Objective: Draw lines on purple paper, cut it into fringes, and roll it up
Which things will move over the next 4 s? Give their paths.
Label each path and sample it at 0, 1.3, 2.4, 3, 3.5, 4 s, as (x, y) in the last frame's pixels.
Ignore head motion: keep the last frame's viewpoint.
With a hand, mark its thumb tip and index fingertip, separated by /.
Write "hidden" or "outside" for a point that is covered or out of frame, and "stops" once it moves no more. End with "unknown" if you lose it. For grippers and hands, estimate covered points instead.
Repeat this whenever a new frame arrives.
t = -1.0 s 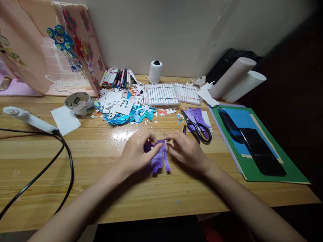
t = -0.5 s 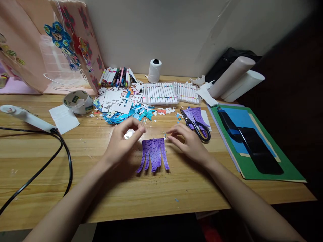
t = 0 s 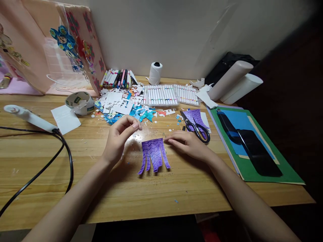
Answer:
left hand: (138, 124)/(138, 129) (139, 124)/(138, 132) (142, 126)/(141, 133) (152, 134)/(149, 143) (155, 144)/(151, 149) (155, 145)/(150, 152)
right hand: (170, 139)/(163, 139) (171, 138)/(171, 141) (181, 122)/(177, 118) (164, 142)/(164, 140) (167, 144)/(169, 143) (166, 145)/(169, 146)

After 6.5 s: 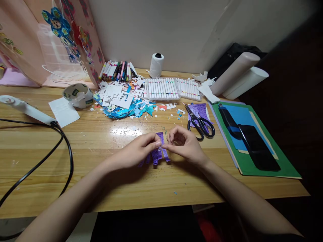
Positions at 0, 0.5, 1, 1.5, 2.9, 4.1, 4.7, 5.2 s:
purple fringed paper: (158, 149) (158, 149) (157, 149) (154, 147) (152, 146) (166, 135) (162, 132) (162, 135)
right hand: (162, 147)/(172, 142) (164, 152)/(172, 145) (167, 145)/(175, 141) (169, 139)/(179, 137) (145, 133)/(152, 130) (160, 119)/(166, 116) (158, 121)/(164, 119) (158, 122)/(163, 119)

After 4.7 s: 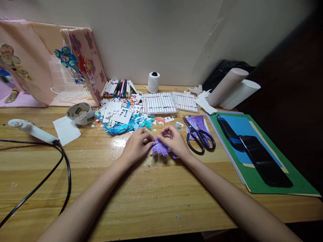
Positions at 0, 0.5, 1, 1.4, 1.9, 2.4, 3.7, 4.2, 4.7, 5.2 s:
purple fringed paper: (161, 148) (162, 150) (161, 152) (159, 153) stops
left hand: (155, 142)/(153, 142) (156, 143)/(151, 141) (154, 142)/(149, 146) (153, 145)/(148, 147) (153, 147)/(147, 146) (151, 143)/(146, 148) (150, 140)/(145, 145) (149, 140)/(146, 143) stops
right hand: (157, 137)/(163, 133) (157, 137)/(162, 134) (159, 136)/(165, 133) (156, 139)/(162, 135) (155, 141)/(161, 137) (153, 140)/(160, 137) stops

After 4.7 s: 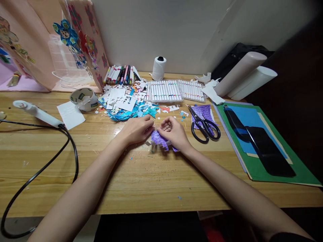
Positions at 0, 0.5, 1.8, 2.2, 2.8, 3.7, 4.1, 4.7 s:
left hand: (153, 127)/(150, 129) (152, 128)/(149, 130) (154, 130)/(150, 132) (153, 130)/(150, 132) (154, 130)/(155, 130) (159, 135)/(166, 135) (160, 136)/(167, 135) (164, 139)/(173, 136)
right hand: (157, 130)/(163, 126) (157, 130)/(162, 126) (161, 128)/(164, 127) (164, 127)/(165, 127) (165, 130)/(165, 128) (168, 129)/(169, 125) (169, 129)/(171, 126) (173, 128)/(175, 124)

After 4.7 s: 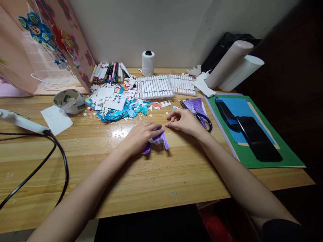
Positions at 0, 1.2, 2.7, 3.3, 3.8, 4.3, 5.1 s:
purple fringed paper: (157, 139) (156, 142) (144, 140) stops
purple patterned paper: (195, 106) (195, 106) (150, 124) (161, 130) (157, 123) (157, 124) (160, 128)
black scissors: (198, 116) (195, 118) (208, 111) (178, 122) (179, 135) (169, 150) (166, 147)
left hand: (156, 136)/(165, 132) (152, 146)/(167, 146) (148, 104)/(144, 107) (156, 114)/(156, 124) (144, 111)/(144, 118) (144, 110)/(143, 117) (155, 115)/(154, 125)
right hand: (165, 125)/(167, 120) (192, 116)/(194, 118) (181, 122)/(178, 126) (163, 130)/(169, 125) (206, 126)/(168, 147) (183, 137)/(161, 160) (169, 141)/(160, 154)

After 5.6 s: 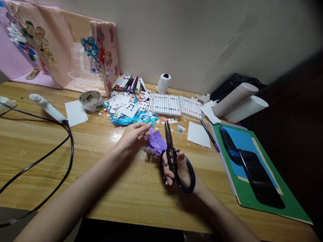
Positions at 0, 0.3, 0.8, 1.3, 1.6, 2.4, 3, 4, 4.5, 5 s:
purple patterned paper: (157, 142) (157, 142) (160, 139) (168, 139) (170, 141) (165, 147) (165, 147) (167, 144) (167, 144) (156, 144)
black scissors: (173, 157) (178, 154) (180, 155) (172, 160) (171, 160) (166, 160) (174, 156) (172, 162) (170, 162) (172, 158)
narrow purple paper strip: (150, 131) (141, 144) (143, 148) stops
narrow purple paper strip: hidden hidden hidden hidden hidden (156, 140) (141, 144) hidden hidden (138, 141)
left hand: (155, 124)/(150, 129) (143, 128)/(139, 128) (154, 128)/(150, 131) (159, 127)/(154, 123) (164, 130)/(156, 124) (161, 129)/(155, 125) (145, 128)/(139, 131) (162, 133)/(157, 124) (163, 135)/(159, 126) (145, 123)/(144, 119)
right hand: (181, 152)/(163, 164) (191, 146)/(169, 161) (199, 148)/(168, 163) (180, 156)/(161, 172) (178, 157)/(161, 170) (163, 156)/(160, 167) (183, 148)/(164, 163) (184, 160)/(160, 174) (172, 165)/(161, 171) (177, 154)/(164, 167)

